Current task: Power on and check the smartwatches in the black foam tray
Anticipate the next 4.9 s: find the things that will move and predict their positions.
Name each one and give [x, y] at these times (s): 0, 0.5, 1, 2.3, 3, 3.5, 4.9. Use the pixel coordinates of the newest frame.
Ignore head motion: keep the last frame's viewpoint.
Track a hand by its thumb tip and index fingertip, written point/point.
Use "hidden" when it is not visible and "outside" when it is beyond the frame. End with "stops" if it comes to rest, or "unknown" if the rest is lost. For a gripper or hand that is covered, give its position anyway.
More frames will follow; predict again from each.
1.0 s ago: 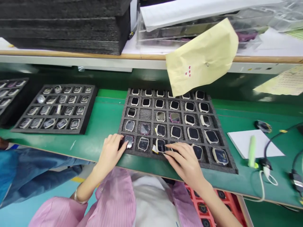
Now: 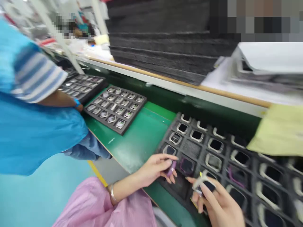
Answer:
purple smartwatch: [171, 168] [175, 174] [175, 179] [177, 180] [176, 183] [175, 180] [174, 181]
silver smartwatch: [205, 186] [204, 190] [207, 198] [205, 200] [208, 204] [206, 199] [202, 201]
left hand: [172, 161]/[177, 159] [187, 184]/[182, 170] [184, 189]/[184, 171] [185, 189]/[185, 174] [184, 192]/[185, 177] [174, 180]/[180, 170] [182, 192]/[181, 179]
right hand: [199, 184]/[197, 177] [211, 194]/[202, 177] [216, 204]/[202, 183] [208, 206]/[203, 185] [213, 211]/[207, 188] [210, 201]/[203, 179] [204, 207]/[198, 184]

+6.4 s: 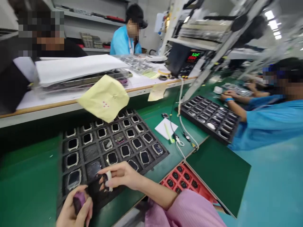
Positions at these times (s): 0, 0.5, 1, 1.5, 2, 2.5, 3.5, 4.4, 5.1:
purple smartwatch: hidden [62, 199] [55, 204] [56, 203] [32, 218] [27, 218] [53, 208] stops
silver smartwatch: [107, 181] [94, 179] [94, 179] [95, 179] [86, 185] [84, 190] stops
silver smartwatch with yellow tape: hidden hidden hidden hidden hidden [108, 172] [107, 179] [107, 182] [104, 198]
right hand: [107, 188]/[98, 174] [101, 175]/[94, 165] [101, 177]/[94, 164] [99, 177]/[95, 165] [93, 190]/[85, 176] [110, 170]/[110, 167] [109, 179]/[106, 173] [112, 181]/[104, 178] [105, 194]/[107, 191]

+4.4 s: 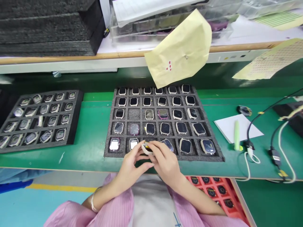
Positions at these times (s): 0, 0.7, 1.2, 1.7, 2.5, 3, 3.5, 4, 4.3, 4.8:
silver smartwatch with yellow tape: [147, 149] [144, 160] [143, 159] [143, 162] [152, 147] [142, 152] [142, 146] [144, 150] stops
silver smartwatch: [168, 146] [168, 146] [168, 146] [168, 146] [165, 146] [167, 154] [163, 145] [164, 151] [163, 150] [165, 153]
left hand: [151, 161]/[145, 141] [143, 165]/[148, 148] [140, 163]/[147, 149] [139, 162]/[151, 162] [160, 149]/[157, 142] [151, 154]/[148, 147] [152, 148]/[148, 137] [153, 154]/[150, 139] [152, 154]/[151, 140] [151, 154]/[150, 142]
right hand: [152, 151]/[147, 145] [146, 158]/[148, 157] [143, 158]/[148, 151] [142, 164]/[138, 154] [165, 144]/[165, 137] [164, 150]/[164, 150] [168, 146]/[161, 132] [168, 153]/[160, 140] [167, 154]/[162, 140] [167, 156]/[162, 142]

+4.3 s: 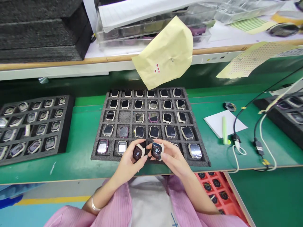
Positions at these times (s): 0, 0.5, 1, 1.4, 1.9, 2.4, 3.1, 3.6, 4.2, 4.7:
left hand: [146, 155]/[145, 141] [145, 155]/[144, 143] [145, 155]/[143, 144] [144, 155]/[143, 144] [142, 153]/[140, 141] [137, 152]/[140, 141] [143, 155]/[140, 144] [143, 158]/[142, 144] [143, 158]/[143, 145] [142, 154]/[141, 143]
right hand: [160, 153]/[154, 140] [161, 155]/[155, 142] [160, 156]/[155, 142] [161, 156]/[154, 143] [161, 153]/[153, 140] [162, 150]/[155, 135] [161, 153]/[156, 137] [160, 160]/[154, 146] stops

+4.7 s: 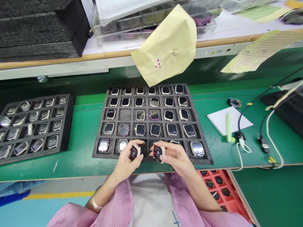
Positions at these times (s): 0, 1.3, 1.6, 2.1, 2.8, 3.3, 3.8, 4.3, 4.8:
silver smartwatch with yellow tape: [135, 152] [138, 150] [138, 150] [139, 151] [136, 151] [138, 149] [141, 148] [135, 149] [135, 149]
silver smartwatch: [159, 153] [160, 150] [159, 151] [160, 152] [152, 148] [154, 151] stops
silver smartwatch: [175, 144] [175, 144] [175, 144] [175, 144] [175, 144] [175, 144] [175, 144] [175, 144] [178, 158]
silver smartwatch: [197, 149] [197, 149] [197, 149] [197, 149] [197, 149] [196, 149] [199, 149] [195, 154] [195, 160]
left hand: [143, 153]/[142, 142] [141, 152]/[141, 137] [138, 152]/[140, 138] [139, 152]/[141, 138] [140, 151]/[141, 138] [142, 149]/[142, 137] [147, 155]/[146, 141] [162, 155]/[163, 145] [170, 155]/[175, 150]
right hand: [160, 157]/[155, 144] [162, 151]/[156, 135] [162, 152]/[156, 135] [159, 151]/[156, 136] [153, 154]/[151, 137] [189, 145]/[187, 143] [194, 141]/[195, 145] [193, 155]/[196, 150] [191, 159]/[191, 148]

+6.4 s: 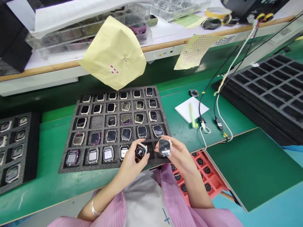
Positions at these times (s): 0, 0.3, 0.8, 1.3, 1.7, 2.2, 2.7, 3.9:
silver smartwatch: [164, 147] [162, 150] [164, 154] [164, 153] [164, 153] [165, 157] [163, 150] [164, 155]
left hand: [147, 153]/[145, 139] [147, 154]/[145, 140] [147, 155]/[146, 143] [146, 155]/[145, 143] [145, 155]/[144, 144] [144, 157]/[143, 145] [144, 152]/[143, 142] [146, 158]/[145, 147]
right hand: [170, 146]/[162, 136] [168, 151]/[160, 138] [168, 157]/[161, 143] [167, 157]/[162, 143] [167, 157]/[161, 143] [169, 162]/[163, 147] [166, 150]/[159, 135] [167, 160]/[162, 146]

